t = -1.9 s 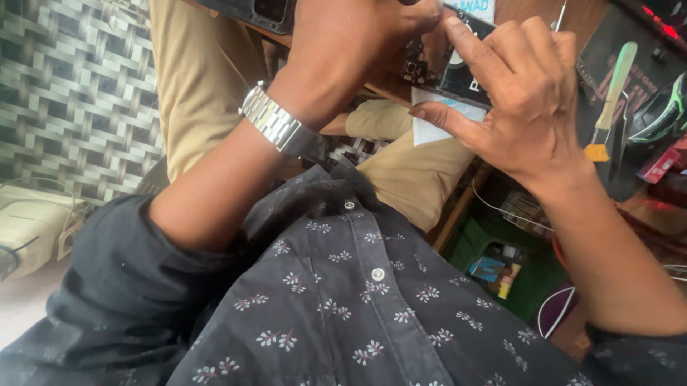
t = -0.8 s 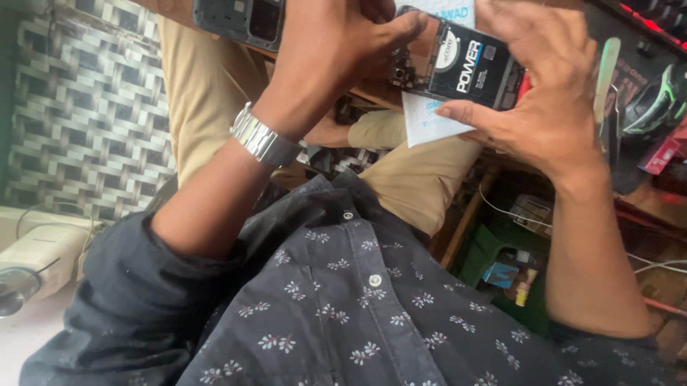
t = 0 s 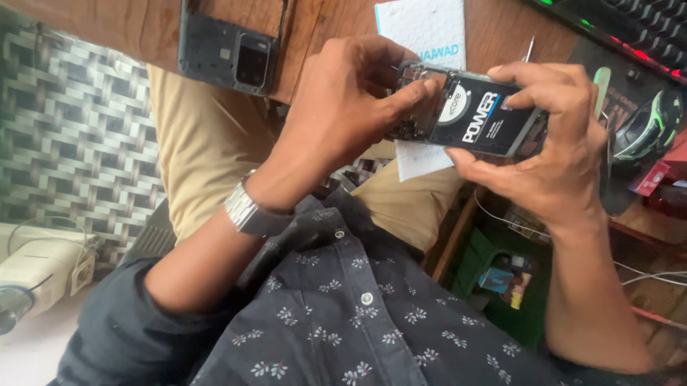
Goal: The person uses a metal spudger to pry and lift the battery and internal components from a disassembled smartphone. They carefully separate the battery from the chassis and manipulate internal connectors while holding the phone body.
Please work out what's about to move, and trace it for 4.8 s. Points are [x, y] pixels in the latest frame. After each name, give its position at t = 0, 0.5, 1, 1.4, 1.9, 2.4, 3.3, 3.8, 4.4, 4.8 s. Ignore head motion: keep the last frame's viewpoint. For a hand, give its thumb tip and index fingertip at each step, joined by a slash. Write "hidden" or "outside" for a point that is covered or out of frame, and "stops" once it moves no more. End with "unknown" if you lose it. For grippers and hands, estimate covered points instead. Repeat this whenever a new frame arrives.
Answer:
opened smartphone with POWER battery: [468, 110] [451, 116] [449, 114] [451, 111] [455, 106] [452, 101] stops
silver curved tweezers: hidden hidden hidden hidden [550, 94] [631, 68] [528, 89] [519, 92] [512, 97] [520, 94]
left hand: [437, 81]/[408, 67] [423, 91]/[401, 78] [422, 85]/[405, 72] [421, 85]/[400, 66] [422, 77]/[406, 59] [425, 70]/[406, 52] [425, 79]/[408, 59] [423, 79]/[404, 58] stops
right hand: [455, 138]/[521, 98] [440, 146]/[482, 100] [438, 144]/[486, 97] [436, 143]/[488, 89] [543, 117]/[565, 97] [610, 78]/[621, 69] [499, 83]/[527, 76] [479, 79]/[515, 75] [473, 79]/[503, 82] [477, 76]/[507, 76]

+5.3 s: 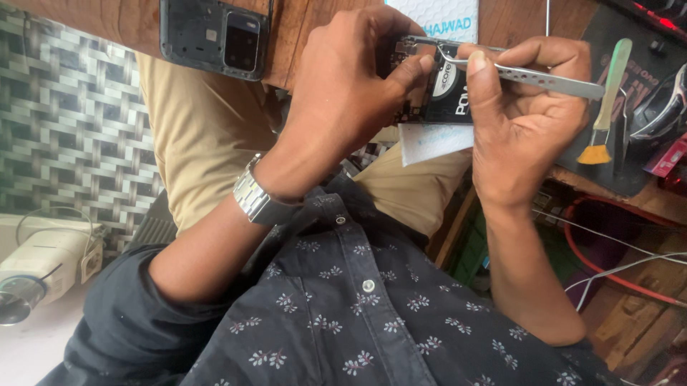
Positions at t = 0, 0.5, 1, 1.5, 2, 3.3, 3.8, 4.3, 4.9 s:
opened smartphone with POWER battery: [453, 84] [453, 83] [451, 82] [449, 81] [443, 82] [458, 59] stops
silver curved tweezers: [522, 75] [521, 74] [514, 78] [512, 66] [503, 67] [442, 94] [442, 90] [432, 96] [449, 93]
left hand: [428, 57]/[410, 34] [429, 58]/[409, 34] [427, 59]/[409, 35] [410, 49]/[433, 48] [409, 45]/[428, 42] [407, 44]/[427, 42] [405, 57]/[429, 41] [392, 37]/[421, 34] [399, 21]/[425, 32]
right hand: [480, 59]/[516, 55] [477, 58]/[514, 55] [473, 61]/[509, 60] [465, 50]/[503, 45] [456, 53]/[493, 45] [424, 76]/[416, 47] [443, 79]/[420, 46] [454, 77]/[414, 42] [431, 68]/[427, 35]

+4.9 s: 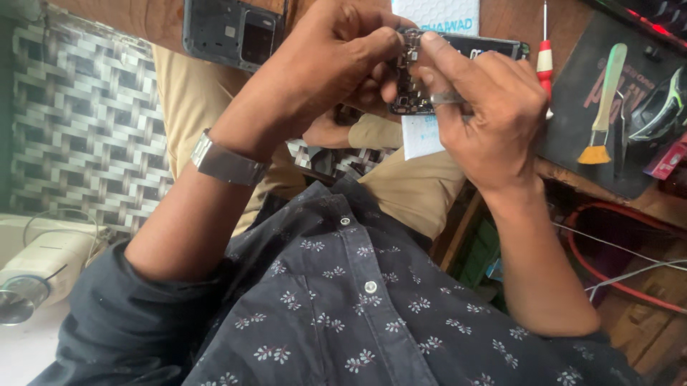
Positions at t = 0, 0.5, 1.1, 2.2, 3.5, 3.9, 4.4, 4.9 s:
opened smartphone with POWER battery: [459, 64] [456, 61] [461, 57] [445, 59] [422, 31] [427, 36] [433, 43] [439, 51]
silver curved tweezers: [451, 98] [422, 97] [432, 92] [466, 41] [551, 47] [574, 28] [550, 12] [510, 44]
left hand: [403, 28]/[428, 40] [395, 22]/[427, 28] [411, 14]/[444, 23] [404, 19]/[418, 5] outside unknown
right hand: [434, 74]/[431, 42] [446, 78]/[411, 39] [431, 66]/[412, 33] [444, 55]/[461, 12] [617, 46]/[576, 27] outside outside [505, 47]/[534, 54]

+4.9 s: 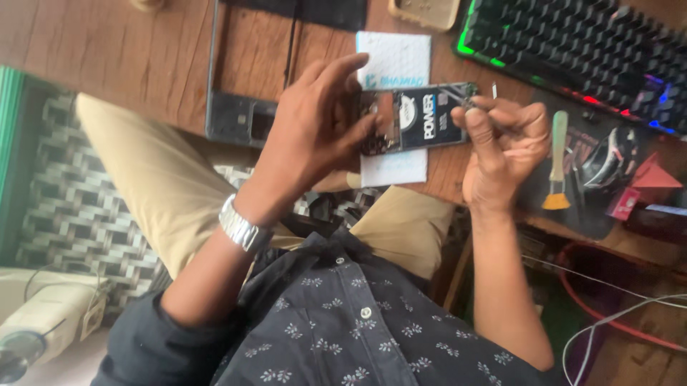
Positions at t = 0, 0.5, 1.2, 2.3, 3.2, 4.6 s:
opened smartphone with POWER battery: [416, 117] [425, 118] [431, 121] [434, 125] [437, 118] [433, 112]
silver curved tweezers: [478, 107] [509, 79] [450, 117] [447, 143] [508, 107] [437, 142]
left hand: [377, 120]/[366, 52] [397, 136]/[365, 82] [405, 181]/[377, 113] [400, 189]/[402, 125] [409, 184]/[395, 120] [405, 168]/[391, 98]
right hand: [474, 110]/[499, 115] [492, 94]/[510, 84] [450, 125]/[453, 110] [436, 141]/[441, 127] [509, 122]/[522, 115] [440, 148]/[445, 134]

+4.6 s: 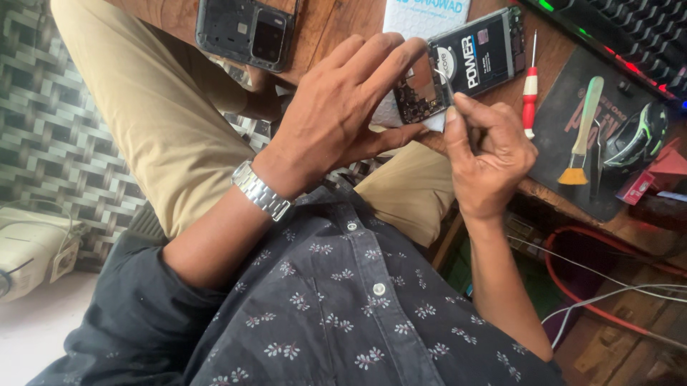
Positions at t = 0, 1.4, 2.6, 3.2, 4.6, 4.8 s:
silver curved tweezers: [451, 104] [458, 115] [460, 94] [465, 83] [476, 92] [475, 92]
left hand: [415, 128]/[412, 41] [413, 125]/[416, 64] [418, 125]/[409, 60] [421, 124]/[411, 59] [421, 124]/[415, 57] [422, 124]/[419, 53]
right hand: [453, 111]/[461, 96] [448, 114]/[459, 94] [444, 76]/[440, 53] [452, 67]/[447, 46] [487, 53]/[449, 43] [489, 50]/[455, 38]

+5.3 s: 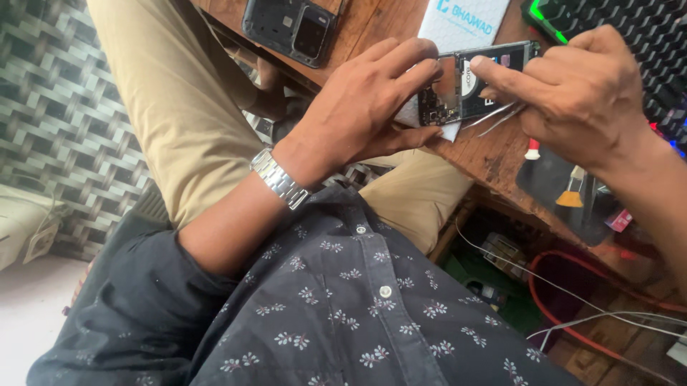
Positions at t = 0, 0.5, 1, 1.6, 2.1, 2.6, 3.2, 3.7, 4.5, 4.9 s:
opened smartphone with POWER battery: [474, 83] [475, 83] [477, 83] [475, 82] [477, 82] [473, 83] [474, 78] [469, 70] stops
silver curved tweezers: [505, 114] [492, 111] [497, 110] [494, 109] [500, 113] [486, 112] [655, 134] [545, 123] [531, 111] [532, 116]
left hand: [435, 135]/[438, 68] [433, 138]/[437, 72] [434, 136]/[436, 68] [433, 134]/[434, 70] [437, 134]/[437, 68] [430, 134]/[425, 72] [427, 126]/[428, 62] [413, 111]/[423, 54] [405, 106]/[420, 49] [404, 103]/[420, 49]
right hand: [503, 80]/[472, 64] [511, 70]/[469, 61] [520, 68]/[475, 58] [517, 78]/[465, 62] [507, 77]/[468, 66] [493, 76]/[462, 66] [605, 100]/[587, 80] [503, 107]/[520, 93] [522, 113]/[536, 92] [523, 108]/[532, 91]

